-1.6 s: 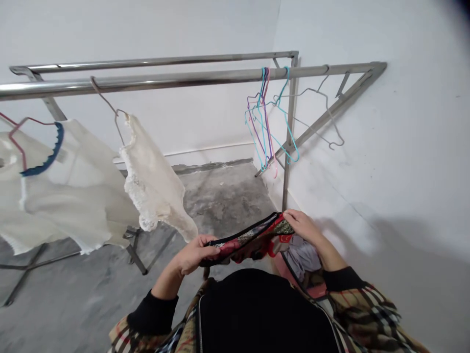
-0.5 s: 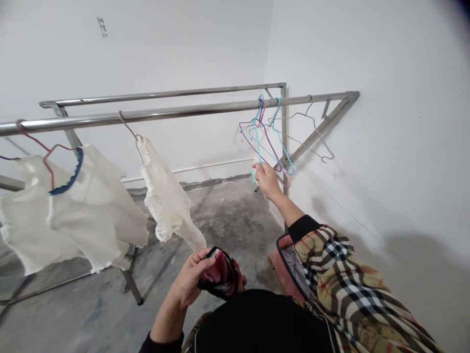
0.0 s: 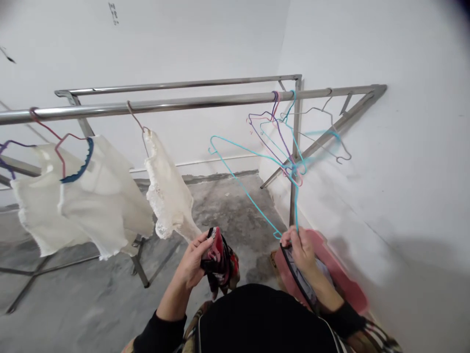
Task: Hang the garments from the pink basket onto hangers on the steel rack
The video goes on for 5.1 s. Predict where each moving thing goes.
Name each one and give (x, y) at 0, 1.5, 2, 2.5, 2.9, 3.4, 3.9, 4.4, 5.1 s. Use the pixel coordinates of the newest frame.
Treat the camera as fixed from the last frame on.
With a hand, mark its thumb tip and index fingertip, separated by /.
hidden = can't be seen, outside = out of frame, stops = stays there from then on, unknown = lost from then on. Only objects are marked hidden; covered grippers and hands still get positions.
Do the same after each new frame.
red patterned top: (220, 263) (254, 257) (250, 263) (248, 260) (246, 258) (245, 254) (252, 248) (260, 257) (263, 246)
turquoise wire hanger: (261, 176) (281, 230) (295, 236) (262, 232) (253, 237) (249, 232) (248, 226) (259, 226) (269, 211)
left hand: (217, 239)/(219, 234) (247, 238)/(249, 230) (249, 244)/(251, 235) (222, 243)/(223, 235) (216, 245)/(219, 237) (215, 241)/(217, 237) (217, 237)/(219, 233) (217, 240)/(216, 227) (198, 228)/(196, 222)
right hand: (289, 230)/(284, 236) (283, 247)/(285, 246) (266, 251)/(265, 246) unknown

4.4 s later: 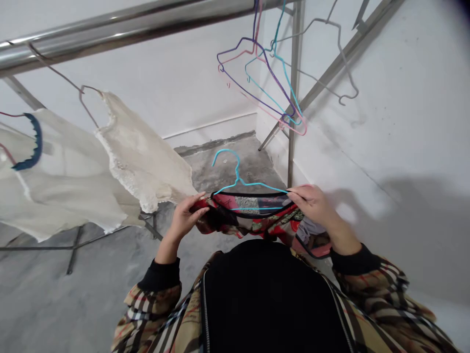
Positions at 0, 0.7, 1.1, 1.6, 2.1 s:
red patterned top: (250, 218) (253, 208) (230, 180) (194, 172) (183, 185)
turquoise wire hanger: (245, 189) (257, 173) (204, 109) (153, 98) (143, 105)
cream lace top: (141, 157) (141, 157) (141, 157) (141, 157) (143, 179)
left hand: (207, 208)/(205, 196) (187, 199)/(186, 194) (217, 214)/(218, 208) (174, 222)/(172, 213) (124, 161)/(104, 141)
right hand: (289, 195)/(282, 197) (304, 189)/(296, 187) (267, 143)/(256, 129) (188, 135)/(177, 115) (169, 153)/(161, 129)

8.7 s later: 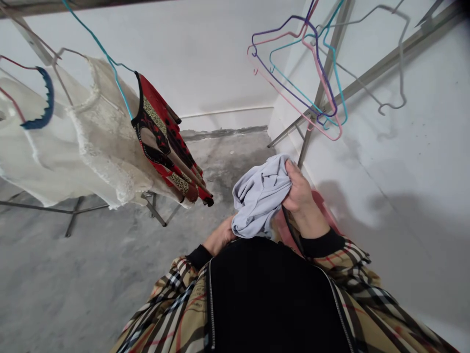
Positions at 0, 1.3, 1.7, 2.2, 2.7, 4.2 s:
pale lavender-grey top: (258, 196) (248, 198) (235, 214) (234, 217) (237, 212) (238, 204)
left hand: (249, 211)/(254, 211) (215, 186)/(211, 182) (229, 199)/(225, 197) (224, 204)/(221, 207) (226, 199)/(226, 195) (246, 215)/(250, 208)
right hand: (284, 160)/(282, 161) (289, 187)/(285, 183) (325, 165)/(319, 164) (328, 91)/(322, 89) (323, 97)/(313, 98) unknown

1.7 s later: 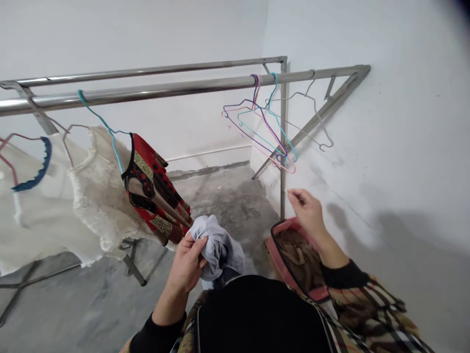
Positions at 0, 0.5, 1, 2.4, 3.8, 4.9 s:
pale lavender-grey top: (217, 250) (217, 254) (221, 249) (222, 240) (230, 240) (228, 234)
purple wire hanger: (254, 123) (252, 123) (246, 126) hidden (230, 220) (216, 217)
left hand: (210, 236)/(207, 235) (206, 242)/(205, 245) (209, 236)/(209, 233) (229, 251)/(233, 243) (200, 232)/(204, 228) (191, 232)/(192, 228)
right hand: (289, 195)/(286, 194) (279, 141)/(276, 140) (273, 148)/(267, 148) unknown

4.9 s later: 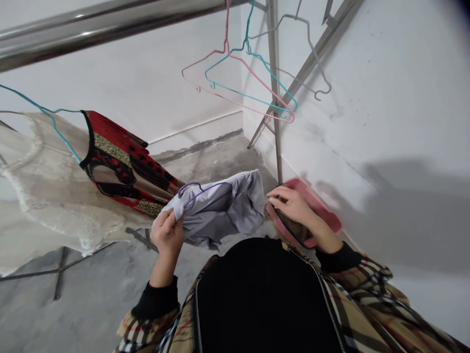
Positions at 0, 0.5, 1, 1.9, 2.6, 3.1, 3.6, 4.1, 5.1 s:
pale lavender-grey top: (219, 208) (229, 204) (246, 200) (242, 200) (248, 205) (242, 210) (231, 209) (244, 204) (192, 151)
purple wire hanger: (206, 193) (222, 191) (253, 177) (234, 187) (229, 187) (226, 200) (211, 193) (206, 186) (122, 75)
left hand: (180, 213)/(181, 208) (188, 206)/(187, 198) (165, 197)/(169, 198) (191, 190)/(183, 189) (201, 194)/(190, 184) (196, 210)/(200, 199) (188, 205)/(190, 197) (182, 195)/(182, 186) (200, 220)/(200, 210)
right hand: (270, 201)/(265, 199) (265, 197)/(256, 196) (284, 191)/(276, 186) (275, 200)/(269, 195) (270, 199)/(264, 195) (277, 189)/(271, 188) (279, 191)/(272, 174) (275, 199)/(271, 203) (162, 136)/(167, 140)

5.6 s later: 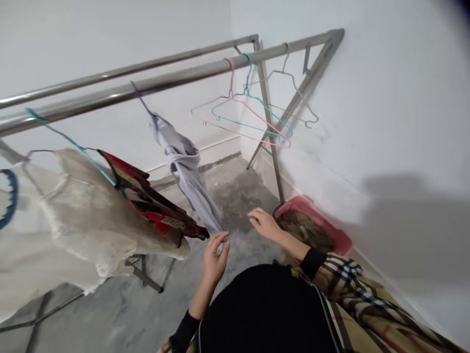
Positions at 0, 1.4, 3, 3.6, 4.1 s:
khaki garment: (308, 230) (304, 219) (324, 174) (245, 236) (254, 237)
pink wire hanger: (239, 118) (239, 118) (239, 118) (233, 96) (242, 201)
left hand: (228, 241)/(229, 234) (274, 246)/(270, 247) (230, 209)/(232, 204) (236, 227)/(240, 228) (265, 229)/(266, 235)
right hand: (251, 218)/(246, 216) (299, 233)/(302, 234) (293, 152)/(285, 145) (246, 115)/(243, 118) (264, 220)/(260, 212)

